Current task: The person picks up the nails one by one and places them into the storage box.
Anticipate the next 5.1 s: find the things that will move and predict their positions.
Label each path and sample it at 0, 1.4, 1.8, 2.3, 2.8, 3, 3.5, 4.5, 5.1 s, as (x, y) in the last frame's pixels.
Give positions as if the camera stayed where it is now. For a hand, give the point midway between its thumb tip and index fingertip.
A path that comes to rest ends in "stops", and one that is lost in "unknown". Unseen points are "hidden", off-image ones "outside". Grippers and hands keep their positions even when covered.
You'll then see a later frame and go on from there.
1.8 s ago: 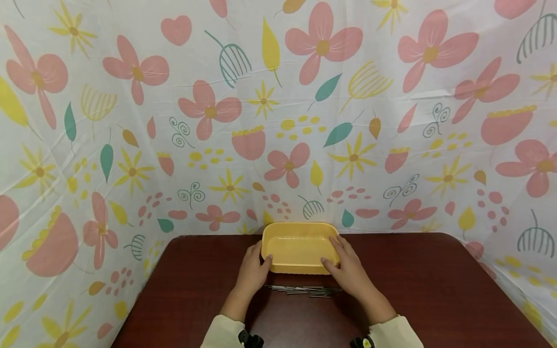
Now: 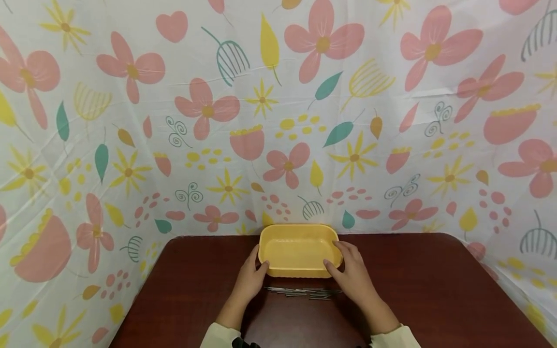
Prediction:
right hand: (337, 251) (321, 290) (323, 293) (325, 294) (326, 296) (326, 296) (327, 297) (328, 299) (326, 293)

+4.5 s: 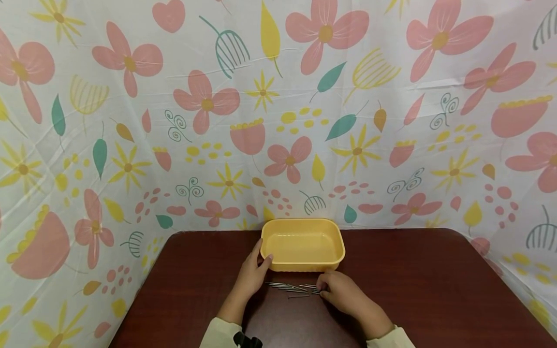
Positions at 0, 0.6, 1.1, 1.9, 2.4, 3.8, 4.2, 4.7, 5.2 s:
right hand: (329, 294) (328, 289) (326, 278) (328, 255) (330, 245) (330, 243) (329, 250) (327, 261) (324, 275)

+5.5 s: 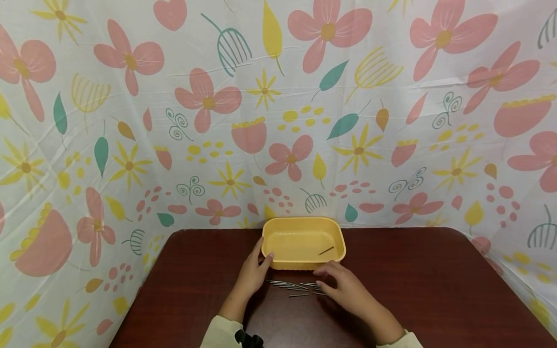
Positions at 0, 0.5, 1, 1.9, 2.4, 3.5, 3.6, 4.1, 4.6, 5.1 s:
right hand: (323, 279) (329, 286) (332, 293) (334, 294) (335, 294) (336, 294) (335, 294) (335, 290) (336, 282) (333, 276)

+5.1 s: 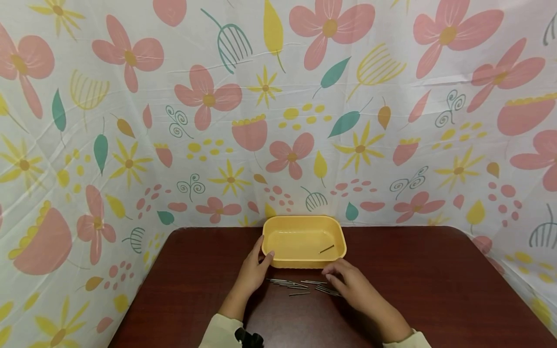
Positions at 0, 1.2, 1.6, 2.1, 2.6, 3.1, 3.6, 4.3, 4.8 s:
thin metal nail: (327, 281) (324, 252) (324, 246) (323, 246) (319, 255) hidden hidden hidden hidden
right hand: (334, 275) (336, 244) (336, 238) (335, 240) (334, 234) (336, 233) (335, 233) (330, 238) (329, 253)

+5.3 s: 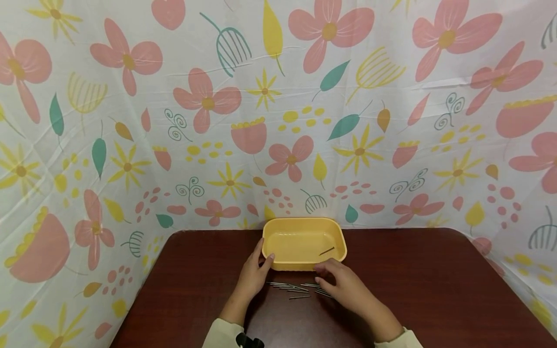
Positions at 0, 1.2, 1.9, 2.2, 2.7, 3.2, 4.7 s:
thin metal nail: hidden hidden hidden (312, 287) (314, 288) (316, 289) (315, 270)
right hand: (323, 275) (326, 288) (329, 292) (329, 293) (330, 292) (330, 291) (327, 273)

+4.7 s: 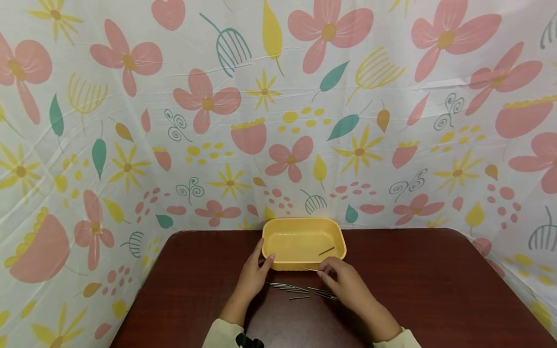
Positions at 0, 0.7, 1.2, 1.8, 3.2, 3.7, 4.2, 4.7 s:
thin metal nail: (315, 271) (314, 252) (315, 248) hidden hidden hidden hidden hidden
right hand: (327, 274) (333, 257) (333, 253) (330, 246) (329, 272) (330, 286) (334, 295) (336, 295)

